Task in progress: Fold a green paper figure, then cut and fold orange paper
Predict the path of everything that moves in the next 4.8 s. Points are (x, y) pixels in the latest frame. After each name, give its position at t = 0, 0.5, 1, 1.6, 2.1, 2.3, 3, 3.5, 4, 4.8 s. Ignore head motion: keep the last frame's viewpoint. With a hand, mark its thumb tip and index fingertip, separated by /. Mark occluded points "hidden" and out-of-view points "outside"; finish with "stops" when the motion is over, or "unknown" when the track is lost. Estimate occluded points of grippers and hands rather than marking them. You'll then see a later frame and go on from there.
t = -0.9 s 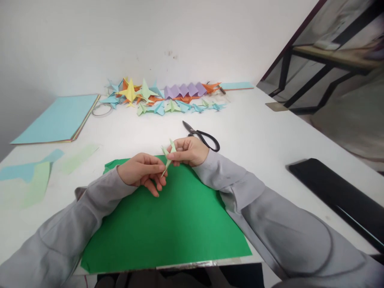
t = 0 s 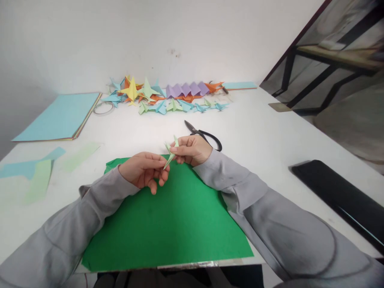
left hand: (170, 166)/(168, 170) (173, 163)/(167, 169) (171, 163)/(170, 168) (173, 165)/(169, 169) (171, 157)/(173, 165) (171, 160)/(174, 166) (168, 161)/(174, 166) (167, 162)/(174, 165) (167, 162)/(173, 166) (168, 168)/(175, 165)
right hand: (168, 154)/(171, 150) (168, 151)/(171, 147) (169, 147)/(168, 142) (168, 148)/(168, 143) (165, 151)/(167, 145) (164, 152)/(166, 145) (167, 150)/(169, 143) stops

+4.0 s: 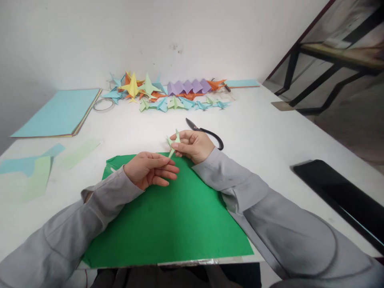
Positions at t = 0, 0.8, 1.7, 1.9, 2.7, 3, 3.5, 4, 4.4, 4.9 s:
right hand: (170, 147)/(171, 140) (170, 147)/(172, 140) (166, 151)/(168, 145) (166, 152)/(168, 146) (165, 152)/(171, 148) (163, 155)/(170, 149) (162, 154)/(170, 148) (162, 155)/(170, 147) (166, 150)/(173, 144) (167, 150)/(173, 143)

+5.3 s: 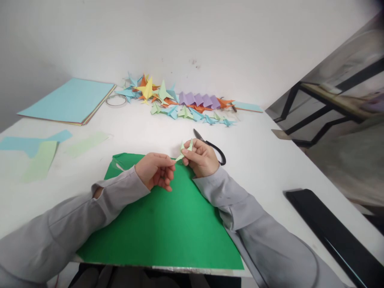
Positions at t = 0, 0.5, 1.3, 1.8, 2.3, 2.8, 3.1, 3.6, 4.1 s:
left hand: (177, 163)/(174, 169) (177, 163)/(180, 169) (178, 164)/(177, 169) (178, 162)/(177, 170) (175, 155)/(172, 162) (179, 155)/(174, 152) (177, 157)/(176, 156) (175, 156)/(172, 155) (178, 155)/(171, 155)
right hand: (181, 150)/(185, 147) (179, 152)/(183, 149) (173, 156)/(178, 150) (178, 152)/(184, 145) (183, 147)/(190, 140) (177, 156)/(180, 146) (174, 160)/(175, 154) (177, 158)/(176, 157) (177, 155)/(177, 153)

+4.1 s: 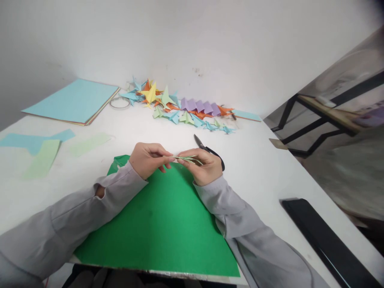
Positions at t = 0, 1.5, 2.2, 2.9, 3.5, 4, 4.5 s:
light green folded paper figure: (182, 158) (181, 157) (182, 160) (180, 162) (177, 160) (179, 164) (178, 166)
left hand: (179, 160)/(172, 159) (175, 156)/(172, 156) (181, 162)/(175, 163) (184, 165)/(176, 166) (182, 169)/(175, 165) (184, 170)/(174, 168) (183, 173)/(175, 167)
right hand: (178, 160)/(178, 157) (179, 159)/(181, 156) (175, 163)/(177, 161) (170, 170)/(177, 170) (174, 165)/(179, 168) (171, 167)/(181, 183) (170, 172)/(178, 183)

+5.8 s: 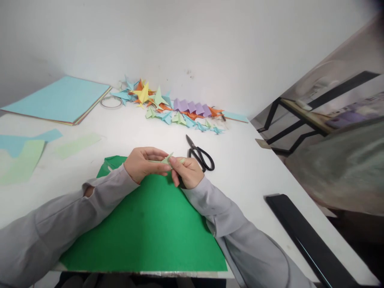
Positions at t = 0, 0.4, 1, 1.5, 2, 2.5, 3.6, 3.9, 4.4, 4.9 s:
light green folded paper figure: (169, 160) (167, 162) (168, 160) (165, 160) (164, 162) (165, 164) stops
left hand: (172, 168)/(167, 158) (172, 167)/(168, 162) (171, 166)/(165, 160) (171, 166)/(165, 160) (168, 169)/(164, 165) (169, 169)/(168, 167) (168, 166)/(166, 171) stops
right hand: (170, 156)/(172, 179) (174, 158)/(175, 158) (174, 157)/(179, 155) (175, 154)/(175, 163) (169, 162)/(172, 169) (168, 165)/(170, 171) (165, 165)/(168, 169) (166, 165)/(169, 167) (165, 166)/(170, 169) (163, 171)/(169, 172)

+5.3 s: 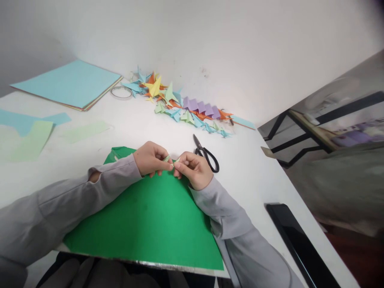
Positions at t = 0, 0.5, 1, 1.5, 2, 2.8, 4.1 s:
left hand: (174, 167)/(171, 167) (174, 166)/(172, 167) (175, 165)/(177, 168) (176, 165)/(179, 169) (176, 164)/(178, 170) (178, 158)/(177, 158) (175, 158)/(176, 159)
right hand: (172, 164)/(177, 167) (178, 157)/(177, 164) (178, 160)/(179, 168) (179, 161)/(180, 168) (178, 160)/(179, 167) (182, 158)/(175, 158) (179, 159)/(175, 159)

